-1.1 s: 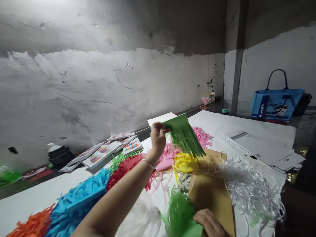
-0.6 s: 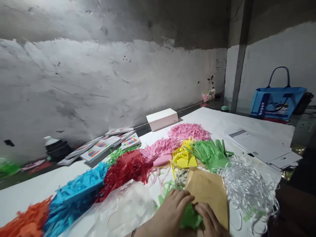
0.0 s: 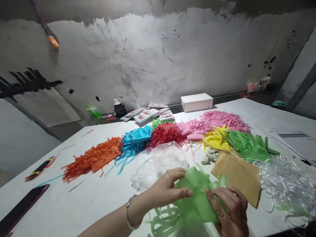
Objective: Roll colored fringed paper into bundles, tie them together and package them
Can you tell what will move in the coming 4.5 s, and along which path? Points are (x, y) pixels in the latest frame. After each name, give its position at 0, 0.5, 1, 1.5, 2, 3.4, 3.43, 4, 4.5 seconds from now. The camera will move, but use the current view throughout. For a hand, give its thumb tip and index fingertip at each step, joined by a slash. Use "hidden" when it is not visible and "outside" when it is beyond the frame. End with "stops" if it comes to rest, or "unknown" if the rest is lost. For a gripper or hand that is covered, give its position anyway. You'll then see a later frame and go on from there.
light green fringed paper sheet: (195, 197) (193, 211) (166, 229) (168, 228) (165, 228) (162, 226) (162, 226) (163, 224) (163, 220)
left hand: (193, 197)/(192, 181) outside (123, 230)/(133, 210) outside outside (152, 215)/(150, 223) (152, 216)/(150, 220) (153, 229)/(158, 232) (151, 218)/(151, 227)
right hand: (217, 205)/(208, 192) (214, 196)/(204, 186) outside/(168, 227) outside/(176, 234) outside (174, 227)/(167, 227) (174, 227)/(168, 227) (179, 223)/(172, 225) (173, 206)/(174, 210)

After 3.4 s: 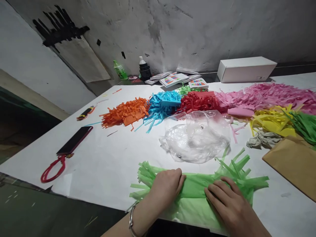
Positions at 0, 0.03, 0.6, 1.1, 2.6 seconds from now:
left hand: (182, 176)/(179, 181) (182, 177)/(180, 179) (188, 191)/(192, 194) (182, 178)/(180, 185) (183, 182)/(184, 184)
right hand: (214, 198)/(203, 193) (213, 198)/(203, 193) (221, 197)/(208, 194) (212, 178)/(209, 180) (209, 193)/(199, 192)

